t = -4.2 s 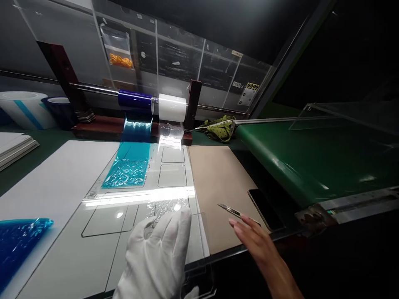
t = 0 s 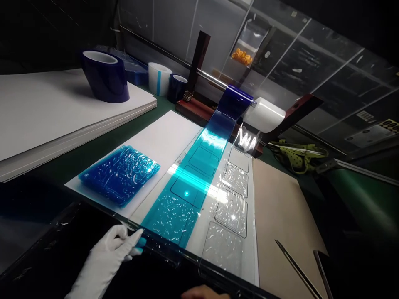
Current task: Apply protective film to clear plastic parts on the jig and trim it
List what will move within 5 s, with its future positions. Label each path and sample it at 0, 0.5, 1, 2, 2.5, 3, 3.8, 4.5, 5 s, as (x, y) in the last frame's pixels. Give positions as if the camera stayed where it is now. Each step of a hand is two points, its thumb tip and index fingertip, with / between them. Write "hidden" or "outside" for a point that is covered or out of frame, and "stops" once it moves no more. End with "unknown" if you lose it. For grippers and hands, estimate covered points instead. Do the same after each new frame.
slim metal utility knife: (298, 268) (295, 262) (288, 251) (301, 278) stops
blue protective film strip on its roll: (196, 174) (200, 175) (200, 175) (198, 164) (192, 170) (201, 181) (199, 184) (198, 180) (199, 175)
clear plastic part with blue film: (170, 220) (170, 220) (170, 220) hidden hidden (172, 220) (177, 222) (178, 223) (181, 217)
left hand: (146, 231)/(127, 242) (148, 228)/(145, 217) (163, 243)/(158, 233) (135, 270)/(122, 268) (129, 269)/(110, 267) (144, 285)/(136, 276) (156, 260)/(152, 298) (156, 259)/(144, 298) (165, 243)/(157, 275)

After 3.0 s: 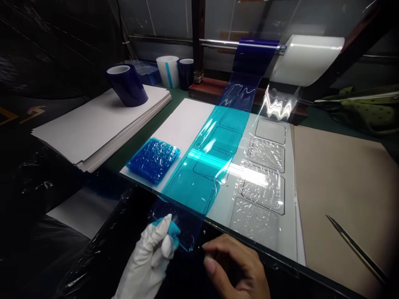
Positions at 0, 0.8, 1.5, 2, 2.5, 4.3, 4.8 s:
slim metal utility knife: (357, 248) (357, 248) (357, 248) (357, 248) (367, 248) (379, 198) (284, 152)
blue protective film strip on its roll: (212, 154) (209, 158) (206, 154) (212, 149) (246, 135) stops
clear plastic part with blue film: (190, 191) (192, 191) (192, 191) (199, 189) stops
left hand: (173, 237)/(167, 230) (181, 221)/(182, 248) (183, 221)/(178, 248) (191, 211)/(189, 235) unknown
right hand: (205, 261)/(201, 254) (204, 253)/(206, 265) (205, 252)/(204, 268) unknown

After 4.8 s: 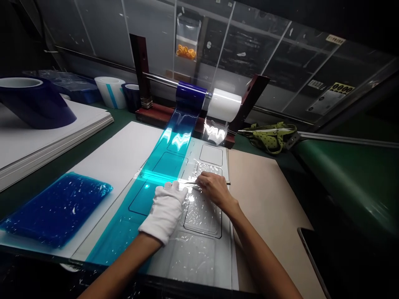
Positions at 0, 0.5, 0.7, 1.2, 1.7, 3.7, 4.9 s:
slim metal utility knife: (208, 183) (245, 198) (261, 203) (265, 235) (229, 244) (245, 240) hidden
clear rectangular plastic part with film: (192, 257) (192, 257) (192, 257) (194, 263) (198, 278) (148, 211) (153, 196)
left hand: (188, 191)/(182, 188) (187, 207)/(190, 195) (190, 292)/(185, 232) (170, 272)/(179, 280) (176, 283)/(180, 284) (164, 223)/(159, 206) unknown
right hand: (200, 181)/(198, 186) (234, 193)/(232, 197) (248, 198)/(245, 202) (257, 231)/(254, 230) (216, 235)/(212, 240) (236, 234)/(234, 238) unknown

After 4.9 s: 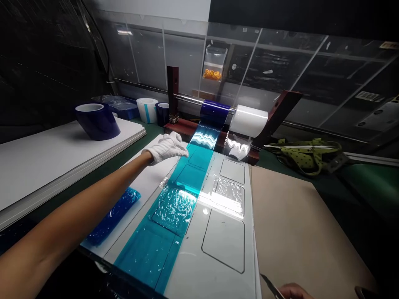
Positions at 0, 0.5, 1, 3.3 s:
slim metal utility knife: hidden hidden (180, 231) (214, 229)

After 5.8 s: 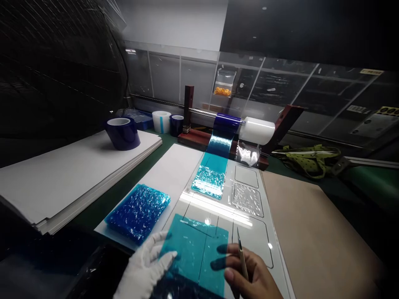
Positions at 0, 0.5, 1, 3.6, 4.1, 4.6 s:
slim metal utility knife: (243, 262) (271, 248) (289, 240) (312, 247) stops
clear plastic part with blue film: (195, 253) (137, 210) (144, 205) stops
left hand: (169, 243)/(164, 227) (127, 196)/(129, 191) unknown

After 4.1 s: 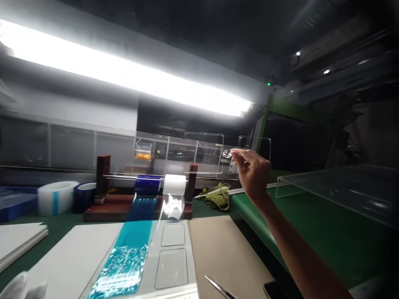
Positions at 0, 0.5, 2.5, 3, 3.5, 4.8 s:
clear moulded plastic pair joined by a sprue: (227, 154) (178, 125) outside outside outside outside
right hand: (233, 152)/(229, 153) (186, 127)/(184, 126) outside/(172, 283) outside outside outside/(193, 293)

